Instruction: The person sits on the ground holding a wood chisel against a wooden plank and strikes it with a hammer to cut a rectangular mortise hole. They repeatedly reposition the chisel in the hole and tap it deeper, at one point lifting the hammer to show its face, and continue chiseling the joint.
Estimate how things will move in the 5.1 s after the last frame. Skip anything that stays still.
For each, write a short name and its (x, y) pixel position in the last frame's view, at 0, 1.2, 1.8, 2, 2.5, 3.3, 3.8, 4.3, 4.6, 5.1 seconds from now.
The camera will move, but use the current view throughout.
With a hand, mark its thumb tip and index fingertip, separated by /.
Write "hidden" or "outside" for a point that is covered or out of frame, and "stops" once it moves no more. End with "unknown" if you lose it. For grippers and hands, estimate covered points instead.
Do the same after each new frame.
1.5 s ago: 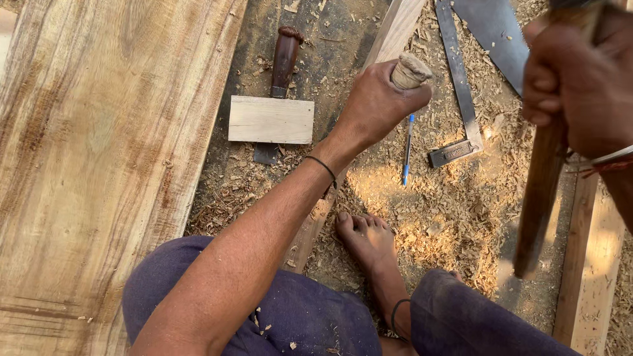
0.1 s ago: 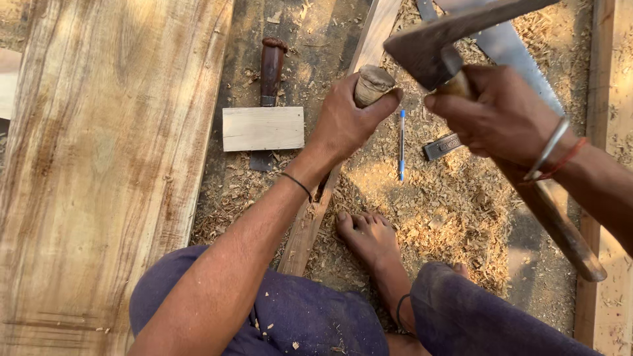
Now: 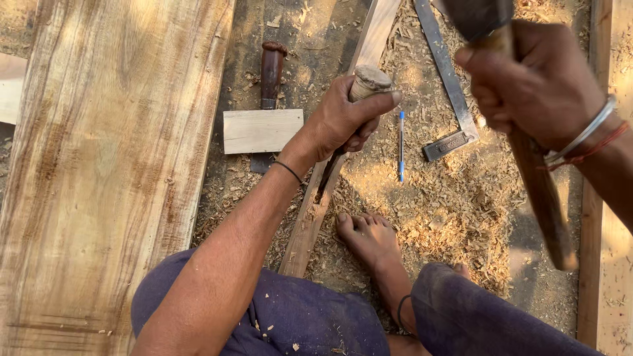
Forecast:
narrow chisel with pale wooden handle: (356, 111) (365, 89) (335, 106) (333, 137) (287, 145) (325, 119) (325, 120) (364, 168) (361, 172) (372, 171)
adze-style hammer with long wooden handle: (509, 99) (448, 125) (549, 128) (527, 167) (503, 166) (539, 169) (536, 169) (518, 173) (610, 216) outside
left hand: (395, 100)/(380, 109) (395, 95)/(380, 95) (367, 125)/(345, 107) (350, 155)/(325, 125) (351, 122)/(334, 105) (372, 113)/(357, 123) (370, 117)/(355, 120) (399, 176)/(380, 169) (393, 177)/(375, 172) (397, 181)/(383, 167)
right hand: (474, 64)/(485, 86) (432, 83)/(447, 98) (509, 115)/(517, 130) (477, 139)/(484, 161) (455, 149)/(463, 163) (490, 144)/(493, 166) (487, 146)/(490, 165) (450, 162)/(452, 174) (598, 202)/(561, 172) (525, 207)/(507, 186)

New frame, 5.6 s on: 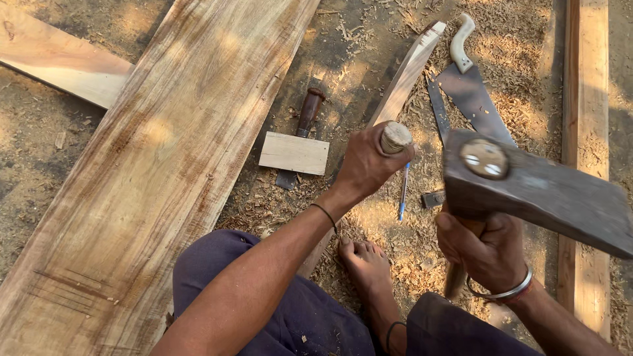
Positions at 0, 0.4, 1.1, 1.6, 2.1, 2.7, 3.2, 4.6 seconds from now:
narrow chisel with pale wooden handle: (392, 141) (376, 181) (367, 184) (395, 216) (389, 212) (351, 273) (363, 179) (397, 115)
adze-style hammer with long wooden handle: (480, 203) (499, 250) (491, 259) (535, 250) (576, 242) (504, 249) (508, 251) (517, 243)
left hand: (422, 159)/(412, 151) (400, 197)/(387, 195) (398, 196)/(387, 193) (412, 243)/(419, 219) (404, 237)/(409, 212) (381, 273)/(376, 261) (392, 180)/(385, 176) (421, 112)/(404, 130)
right hand: (440, 220)/(445, 227) (450, 225)/(450, 242) (447, 234)/(444, 252) (473, 243)/(476, 237) (479, 243)/(487, 235) (452, 226)/(458, 246) (455, 225)/(456, 245) (461, 218)/(464, 240)

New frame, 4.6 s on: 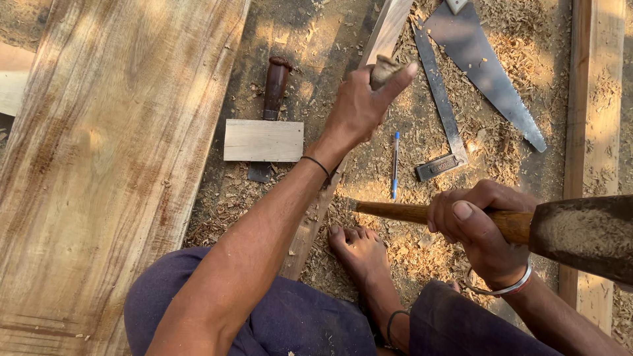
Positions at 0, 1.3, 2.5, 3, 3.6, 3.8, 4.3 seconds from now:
narrow chisel with pale wooden handle: (382, 77) (369, 90) (369, 101) (366, 87) (363, 59) (353, 72) (377, 88)
adze-style hammer with long wooden handle: (529, 227) (452, 111) (509, 203) (520, 181) (531, 183) (526, 186) (535, 186)
left hand: (409, 72)/(391, 94) (395, 87)/(382, 95) (392, 107)/(374, 107) (390, 85)/(370, 97) (392, 63)/(375, 79) (386, 72)/(371, 74) (400, 93)/(384, 95)
right hand: (463, 202)/(467, 225) (435, 97)/(445, 111) (460, 175)/(459, 197) (472, 155)/(474, 179) (482, 155)/(481, 182) (479, 157)/(479, 180) (488, 158)/(488, 183)

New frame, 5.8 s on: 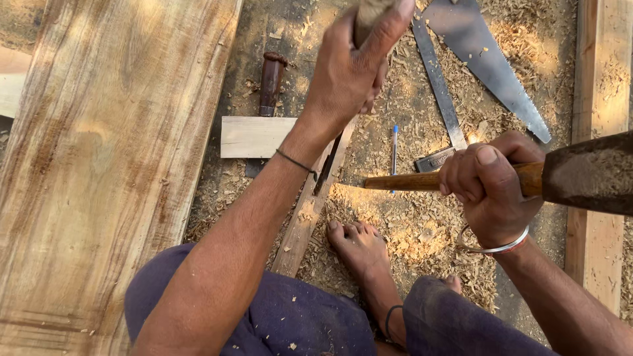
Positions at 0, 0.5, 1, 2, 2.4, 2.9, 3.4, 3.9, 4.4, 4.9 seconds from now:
narrow chisel with pale wooden handle: (368, 30) (370, 73) (314, 273) (323, 235) (342, 195) (338, 92) (364, 105) (398, 178) (427, 192) (442, 193)
adze-style hammer with long wooden handle: (539, 179) (533, 183) (528, 194) (512, 186) (508, 194) (527, 204) (520, 198) (521, 210) (553, 213) (571, 232)
left hand: (384, 40)/(383, 52) (403, 86)/(386, 69) (343, 268)/(334, 264) (344, 240)/(343, 230) (388, 203)/(373, 183) (371, 107)/(337, 53) (406, 126)/(386, 101) (424, 202)/(424, 176) (441, 203)/(450, 172) (462, 210)/(467, 173)
right hand: (486, 149)/(485, 178) (481, 155)/(484, 181) (477, 166)/(480, 187) (464, 160)/(466, 182) (462, 168)/(461, 188) (476, 172)/(478, 196) (471, 167)/(469, 188) (473, 177)/(468, 197) (512, 191)/(510, 210) (516, 200)/(518, 233)

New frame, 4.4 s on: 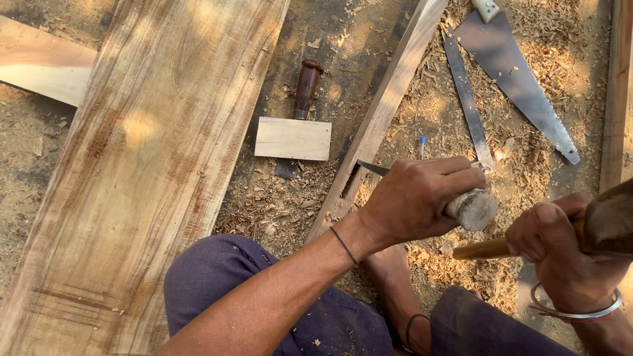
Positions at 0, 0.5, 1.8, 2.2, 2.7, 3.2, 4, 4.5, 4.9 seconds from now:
narrow chisel with pale wooden handle: (453, 203) (468, 205) (369, 164) (364, 164) (357, 164) (364, 194) (407, 174) (387, 170) (378, 181)
adze-style hammer with long wooden handle: (584, 232) (601, 255) (459, 212) (407, 171) (432, 164) (411, 178) (569, 208) outside (446, 184)
left hand: (466, 215)/(478, 184) (487, 224)/(495, 187) (395, 174)/(391, 152) (383, 167)/(387, 145) (394, 170)/(390, 153) (404, 180)/(414, 147) (437, 187)/(421, 166) (416, 183)/(410, 167) (415, 173)/(418, 156)
right hand: (541, 207)/(538, 226) (543, 219)/(544, 252) (334, 242)/(328, 226) (334, 237)/(330, 223) (337, 238)/(335, 228) (344, 239)/(340, 225) (348, 241)/(345, 227) (348, 235)/(343, 220) (419, 213)/(430, 191)

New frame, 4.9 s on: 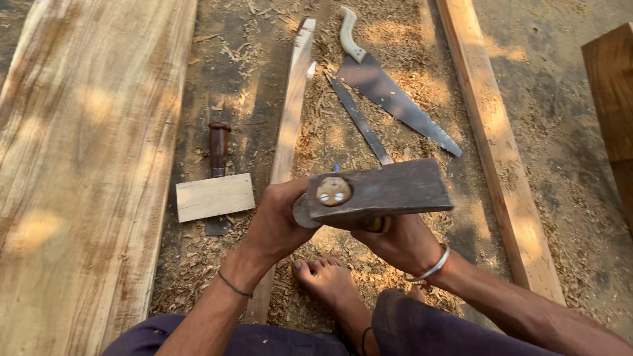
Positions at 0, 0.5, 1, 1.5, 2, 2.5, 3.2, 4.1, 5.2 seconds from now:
narrow chisel with pale wooden handle: (304, 213) (251, 155) (298, 189) (315, 222) (314, 213) (283, 165) (266, 169) (259, 206) (259, 206)
adze-style hammer with long wooden handle: (366, 198) (427, 215) (426, 237) (393, 233) (389, 208) (426, 232) (430, 251) (431, 265) (452, 251)
wide chisel with dark red-brown handle: (218, 172) (218, 172) (218, 172) (218, 172) (218, 172) (218, 172) (218, 172) (212, 121) (320, 169)
left hand: (333, 197)/(331, 182) (290, 147)/(277, 159) (337, 190)/(319, 185) (344, 226)/(336, 210) (337, 217)/(334, 204) (324, 168)/(306, 169) (267, 177)/(251, 158) (245, 133)/(231, 117) (349, 188)/(341, 161)
right hand: (352, 230)/(355, 207) (386, 210)/(389, 224) (385, 229)/(384, 239) (312, 276)/(306, 263) (310, 274)/(302, 258) (383, 228)/(383, 238) (379, 229)/(380, 230) (330, 259)/(331, 246) (310, 276)/(303, 262)

